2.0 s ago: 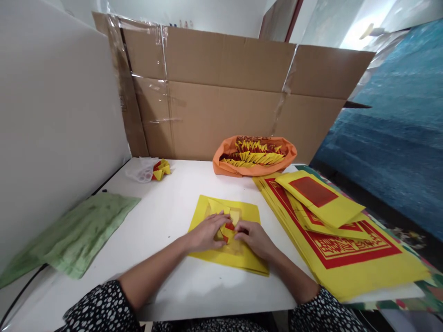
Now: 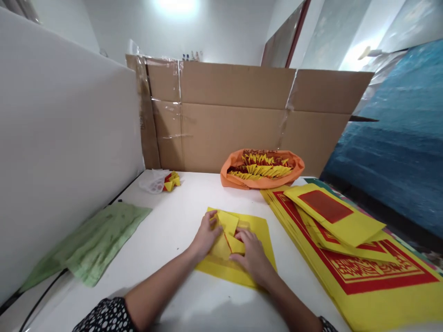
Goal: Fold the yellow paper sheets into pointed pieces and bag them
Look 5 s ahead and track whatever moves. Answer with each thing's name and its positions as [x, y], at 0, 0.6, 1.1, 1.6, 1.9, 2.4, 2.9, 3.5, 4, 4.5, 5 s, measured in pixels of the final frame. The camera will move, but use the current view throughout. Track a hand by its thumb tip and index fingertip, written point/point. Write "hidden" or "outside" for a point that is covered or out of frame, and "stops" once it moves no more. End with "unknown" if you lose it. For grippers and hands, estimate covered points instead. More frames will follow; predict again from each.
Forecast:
yellow paper sheet with red patch: [230, 231] [229, 228] [228, 226] [231, 222] [235, 228] [238, 231] [229, 216] [231, 221] [236, 223] [235, 222] [234, 241]
left hand: [223, 227]/[219, 213] [225, 222]/[224, 218] [225, 220]/[228, 223] [224, 219]/[233, 223] [237, 235]/[239, 221] [242, 250]/[242, 226] [232, 233]/[230, 217] [231, 227]/[236, 231] [228, 224]/[236, 238] [229, 226]/[232, 237] [230, 240]/[237, 229]
right hand: [233, 250]/[234, 241] [231, 255]/[237, 258] [233, 244]/[234, 247] [236, 236]/[231, 221] [245, 224]/[246, 211] [240, 221]/[239, 216] [232, 235]/[234, 227] [229, 240]/[231, 248] [229, 234]/[237, 248] [233, 229]/[233, 222] [245, 260]/[228, 256]

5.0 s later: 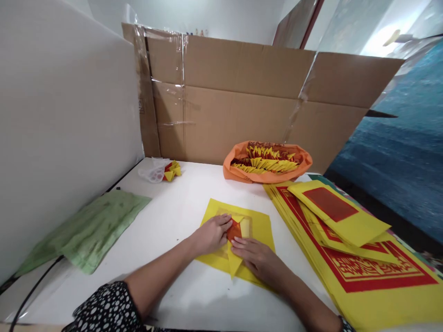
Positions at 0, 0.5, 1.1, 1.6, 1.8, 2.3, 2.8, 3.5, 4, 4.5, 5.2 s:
yellow paper sheet with red patch: [235, 234] [236, 228] [236, 226] [238, 225] [237, 225] [237, 227] [233, 221] [232, 222] [228, 218] [245, 151] hidden
yellow paper sheet with red patch: [226, 251] [226, 251] [226, 251] [226, 251] [226, 251] [226, 251] [226, 251] [226, 251] [226, 251] [226, 251] [231, 234]
left hand: [231, 233]/[238, 222] [226, 245]/[240, 230] [233, 228]/[228, 230] [231, 226]/[228, 228] [230, 226]/[227, 229] [233, 232]/[238, 219] [234, 216]/[232, 218] [233, 216]/[236, 217] [228, 211]/[228, 203] [223, 224]/[230, 223] [231, 291]/[249, 251]
right hand: [245, 253]/[228, 249] [238, 240]/[239, 245] [232, 258]/[230, 241] [227, 268]/[230, 242] [226, 267]/[228, 243] [227, 273]/[226, 248] [238, 237]/[237, 222] [236, 228]/[240, 237] [238, 225]/[232, 214] [239, 159]/[242, 155] [246, 157]/[248, 155]

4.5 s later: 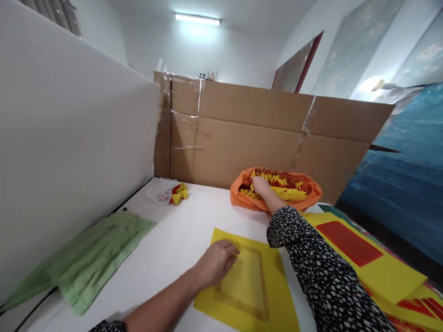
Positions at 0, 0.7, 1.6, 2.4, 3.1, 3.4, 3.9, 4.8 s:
yellow paper sheet with red patch: [244, 277] [246, 274] [246, 260] stops
left hand: [234, 259]/[242, 257] outside/[265, 298] [247, 314]/[258, 278] [247, 315]/[261, 285] [249, 314]/[262, 292] [248, 310]/[254, 298] [246, 305]/[250, 300] [247, 309]/[242, 301]
right hand: [249, 185]/[252, 181] [256, 183]/[258, 181] [273, 322]/[264, 291] [269, 310]/[264, 296] [271, 297]/[265, 299] [272, 299]/[268, 301] stops

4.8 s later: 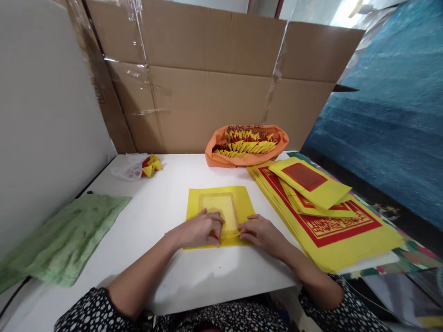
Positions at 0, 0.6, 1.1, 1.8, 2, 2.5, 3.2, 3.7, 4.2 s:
left hand: [221, 245]/[217, 241] [221, 237]/[217, 240] [222, 233]/[221, 231] [223, 228]/[229, 212] [223, 227]/[228, 212] [224, 227]/[226, 213] [221, 229]/[224, 213] [220, 229]/[223, 214] [212, 242]/[221, 222]
right hand: [241, 235]/[240, 236] [237, 245]/[238, 235] [241, 234]/[238, 234] [231, 204]/[235, 207] [231, 202]/[234, 205] [230, 199]/[234, 204] [227, 199]/[233, 203] [226, 208]/[227, 203] [226, 264]/[227, 221]

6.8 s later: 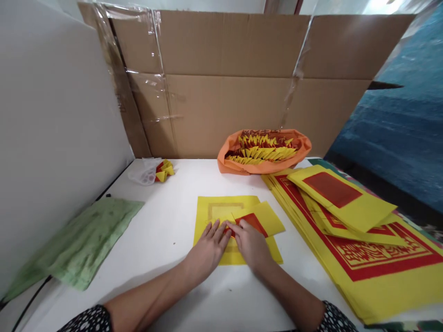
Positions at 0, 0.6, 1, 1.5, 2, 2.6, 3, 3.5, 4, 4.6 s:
yellow paper sheet with red patch: [244, 225] [242, 225] [242, 225] [244, 226] [245, 209] [240, 222] [242, 221] [243, 219] stops
left hand: [220, 245]/[232, 231] [219, 245]/[229, 231] [223, 244]/[230, 230] [229, 236]/[237, 225] [226, 239]/[242, 235] [216, 232]/[226, 232] [211, 216]/[215, 208] [211, 214]/[216, 218] [214, 229]/[221, 226] [244, 274]/[250, 241]
right hand: [237, 232]/[227, 222] [238, 233]/[227, 222] [239, 237]/[233, 235] [249, 250]/[246, 249] [245, 217]/[243, 207] [238, 237]/[235, 218] [233, 224]/[234, 220] [236, 221]/[228, 219] [237, 235]/[228, 229] [262, 215]/[259, 208]

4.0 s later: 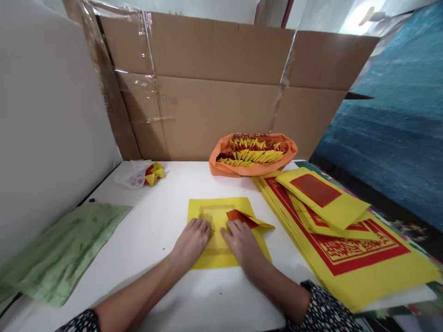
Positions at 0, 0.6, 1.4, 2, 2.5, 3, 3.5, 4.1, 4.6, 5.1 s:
yellow paper sheet with red patch: [235, 221] [238, 223] [223, 236] [224, 232] [225, 231] [222, 231] [221, 236] [224, 245] [226, 236] [225, 228]
left hand: [205, 234]/[213, 230] [236, 278]/[241, 245] [216, 243]/[219, 241] [214, 229]/[223, 229] [215, 229]/[223, 229] [213, 234]/[217, 222] [227, 230]/[228, 223] [233, 239]/[232, 230] [217, 235]/[223, 240] [222, 245]/[231, 225]
right hand: [229, 238]/[220, 232] [253, 218]/[250, 211] [237, 239]/[233, 241] [234, 237]/[229, 225] [240, 238]/[226, 227] [228, 276]/[220, 238] [231, 262]/[228, 225] [240, 241]/[257, 211] [243, 256]/[226, 250] [231, 234]/[229, 238]

